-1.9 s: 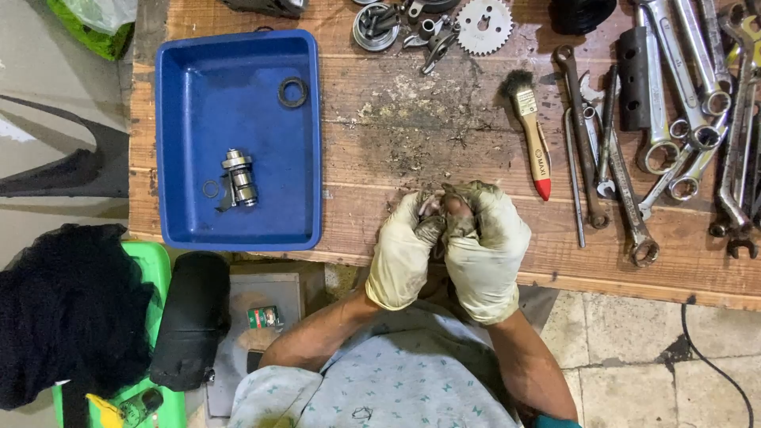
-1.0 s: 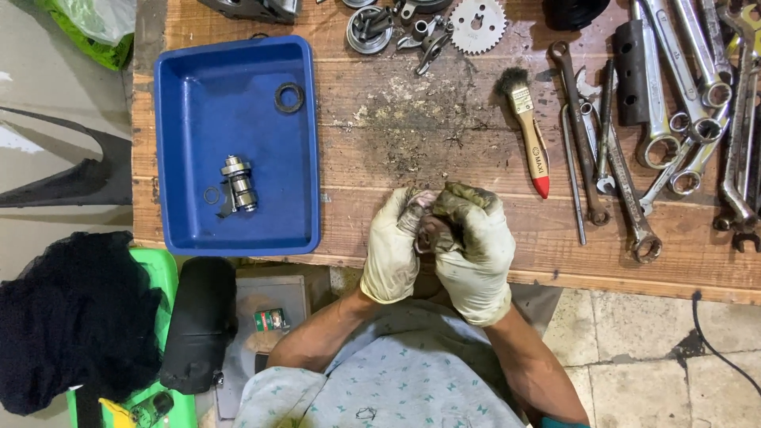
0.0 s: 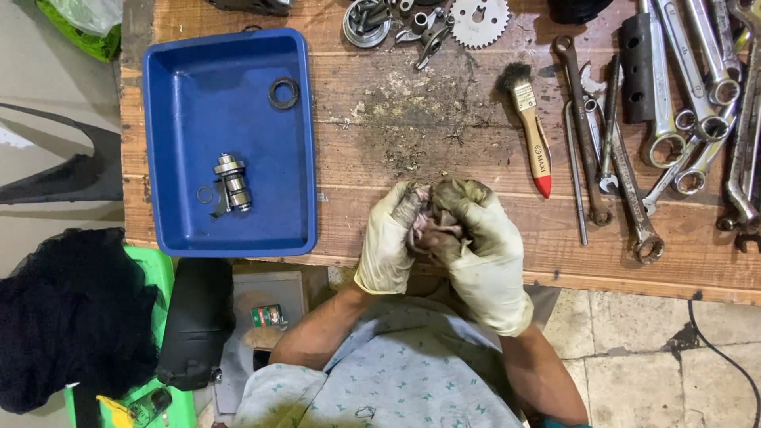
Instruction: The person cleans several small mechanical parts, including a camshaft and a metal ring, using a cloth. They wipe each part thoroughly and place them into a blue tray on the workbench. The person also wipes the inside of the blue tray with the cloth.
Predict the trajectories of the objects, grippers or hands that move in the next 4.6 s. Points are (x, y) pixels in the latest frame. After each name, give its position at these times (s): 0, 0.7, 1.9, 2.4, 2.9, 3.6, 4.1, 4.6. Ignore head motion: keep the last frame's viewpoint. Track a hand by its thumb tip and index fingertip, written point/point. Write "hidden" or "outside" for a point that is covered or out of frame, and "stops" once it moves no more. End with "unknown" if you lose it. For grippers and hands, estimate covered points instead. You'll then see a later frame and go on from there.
pinkish dirty cloth: (428, 224) (442, 226) (435, 234) (435, 240) (429, 245) (415, 232) (409, 218) (412, 209)
left hand: (420, 182)/(431, 195) (427, 191)/(447, 192) (443, 206)/(441, 201) (438, 205)/(441, 185) (434, 209)/(438, 198) (406, 206)/(412, 209) (400, 231)/(396, 204) (410, 214)/(398, 196)
right hand: (423, 222)/(440, 192) (459, 195)/(449, 186) (446, 214)/(451, 197) (437, 214)/(447, 204) (420, 213)/(425, 198) (493, 159)/(489, 144) (474, 28)/outside outside

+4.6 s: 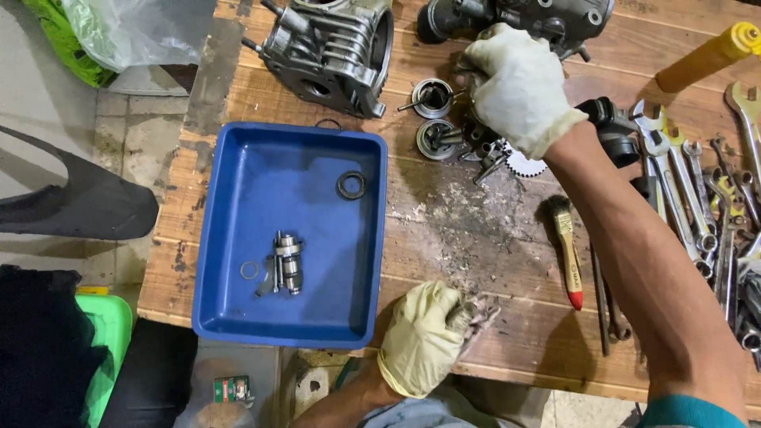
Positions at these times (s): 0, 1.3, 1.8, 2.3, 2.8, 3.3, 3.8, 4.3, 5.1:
pinkish dirty cloth: (478, 316) (475, 324) (491, 326) (532, 306) (521, 305) (535, 306) (491, 306) (528, 315) (514, 327)
small flat dark metal bracket: (266, 278) (266, 278) (266, 278) (266, 278) hidden hidden hidden hidden (458, 295)
left hand: (478, 321)/(461, 300) (462, 302)/(454, 313) (481, 329)/(478, 300) (341, 339)/(348, 303) (250, 257)/(262, 244) (291, 260)/(276, 257) (493, 304)/(498, 291) (502, 319)/(485, 301) (450, 305)/(455, 295)
right hand: (465, 79)/(459, 65) (513, 185)/(506, 164) (512, 311)/(497, 287) (538, 289)/(538, 292) (530, 297)/(535, 292) (563, 313)/(534, 300) (475, 315)/(495, 283) (505, 307)/(526, 303) (507, 306)/(498, 320)

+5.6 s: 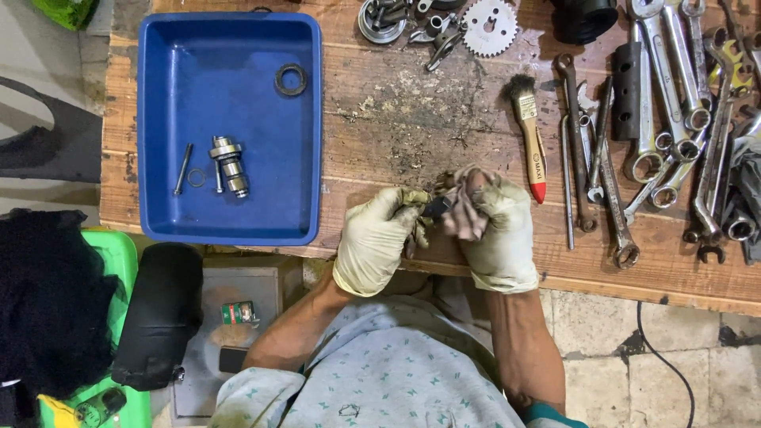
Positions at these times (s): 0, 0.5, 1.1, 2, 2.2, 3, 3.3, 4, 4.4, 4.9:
pinkish dirty cloth: (466, 204) (474, 196) (466, 199) (486, 189) (473, 207) (474, 207) (457, 210) (486, 194) (443, 207) (451, 207)
small flat dark metal bracket: (434, 209) (443, 209) (435, 208) (429, 207) (431, 197) (447, 202) (447, 206) (447, 215) hidden hidden
left hand: (420, 207)/(428, 199) (425, 201)/(423, 195) (449, 214)/(447, 216) (425, 215)/(426, 223) (424, 204)/(427, 222) (429, 215)/(414, 237) (437, 227)/(415, 246) (415, 237)/(414, 240) (428, 242)/(415, 250) (417, 240)/(408, 244)
right hand: (473, 185)/(457, 193) (446, 184)/(445, 203) (457, 184)/(454, 189) (506, 155)/(501, 174) (471, 179)/(471, 187) (452, 195)/(463, 169) (435, 209)/(443, 195) (484, 185)/(483, 190) (432, 205)/(444, 201) (457, 216)/(450, 198)

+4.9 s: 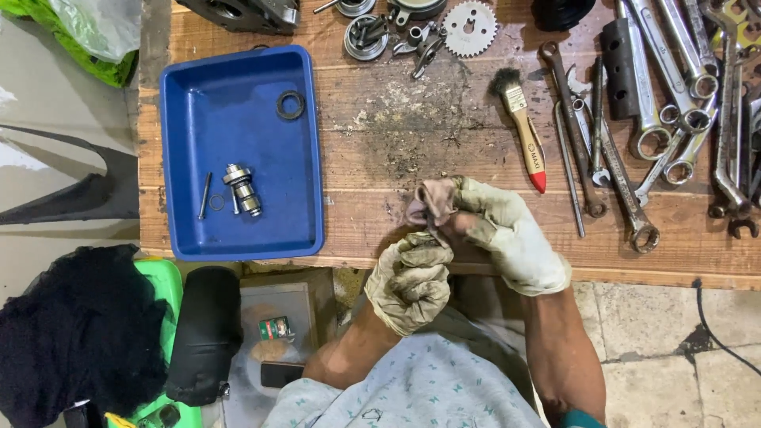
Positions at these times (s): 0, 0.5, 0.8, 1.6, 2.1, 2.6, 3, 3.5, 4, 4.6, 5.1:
pinkish dirty cloth: (432, 203) (439, 198) (443, 197) (453, 208) (462, 196) (455, 201) (481, 202) (471, 192) (500, 185) (478, 192) (472, 201)
small flat dark metal bracket: hidden hidden hidden (428, 199) (440, 217) (433, 217) (452, 208) (446, 201) (440, 193) (446, 206) (444, 194)
left hand: (411, 240)/(403, 245) (423, 237)/(411, 254) (429, 237)/(420, 266) (409, 210)/(412, 208) (451, 230)/(452, 224) (450, 236)/(443, 226) (455, 219)/(454, 211) (493, 208)/(503, 171) (433, 199)/(439, 201) (456, 215)/(448, 203) (444, 207)/(449, 214)
right hand: (437, 211)/(431, 195) (414, 199)/(428, 198) (451, 196)/(439, 199) (437, 196)/(439, 196) (438, 202)/(455, 204) (437, 203)/(447, 204) (457, 209)/(472, 201) (466, 196)/(474, 197) (542, 197)/(504, 192) (475, 192)/(473, 183) (472, 181)/(458, 178)

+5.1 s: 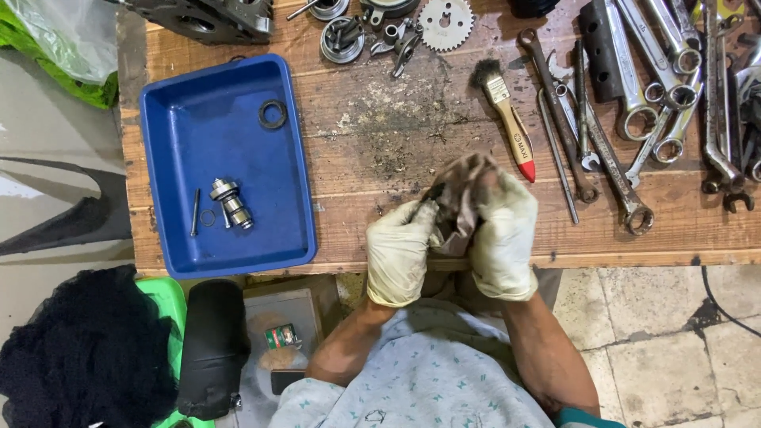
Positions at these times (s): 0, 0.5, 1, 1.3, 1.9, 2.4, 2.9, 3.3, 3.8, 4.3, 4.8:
pinkish dirty cloth: (460, 200) (441, 188) (490, 194) (450, 203) (452, 188) (445, 191) (448, 197) (461, 214) (452, 206) (467, 202) (460, 198)
small flat dark metal bracket: (434, 194) (426, 188) (417, 183) (419, 190) (424, 207) (427, 216) (431, 224) (442, 214) (433, 220) (424, 227) (425, 225)
left hand: (435, 206)/(440, 213) (430, 209)/(436, 208) (415, 205)/(423, 218) (429, 214)/(426, 227) (432, 223)/(424, 242) (453, 228)/(452, 233) (436, 228)/(427, 221) (430, 232)/(429, 227) (418, 228)/(419, 223) (410, 226)/(411, 221) (412, 224)/(411, 221)
right hand: (458, 179)/(445, 177) (442, 183)/(433, 181) (452, 199)/(461, 192) (437, 206)/(449, 204) (449, 199)/(431, 195) (444, 191)/(448, 187) (450, 200)/(441, 201) (464, 188)/(452, 200) (432, 205)/(436, 206) (484, 198)/(470, 219) (468, 152)/(454, 167)

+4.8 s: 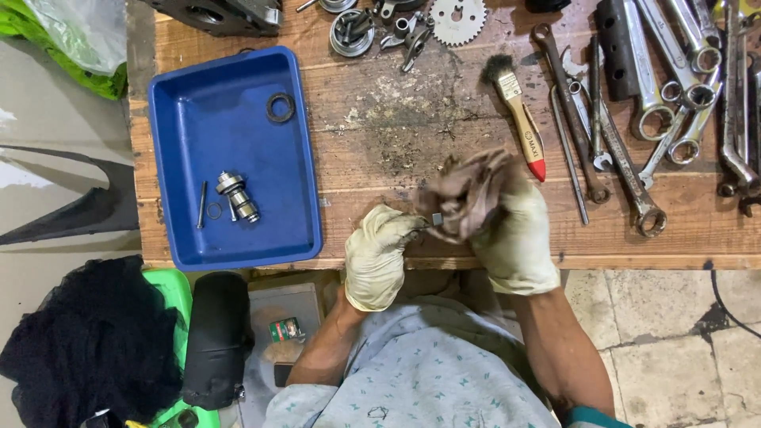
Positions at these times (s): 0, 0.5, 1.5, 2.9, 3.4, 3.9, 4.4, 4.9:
pinkish dirty cloth: (467, 194) (462, 185) (438, 196) (439, 209) (425, 194) (409, 171) (414, 180) (427, 188)
small flat dark metal bracket: (430, 221) (414, 218) hidden (438, 180) (414, 178) (414, 192) (415, 206) (414, 206)
left hand: (417, 219)/(416, 216) (414, 223)/(414, 220) (423, 227)/(426, 236) (423, 192)/(432, 210) (430, 207)/(435, 215) (438, 220)/(439, 216) (431, 221)/(434, 218) (428, 217)/(433, 218)
right hand: (477, 148)/(461, 162) (451, 167)/(452, 187) (434, 203)/(435, 200) (428, 214)/(439, 196) (440, 190)/(422, 193) (402, 189)/(401, 164) (430, 195)/(426, 182) (434, 188)/(420, 184)

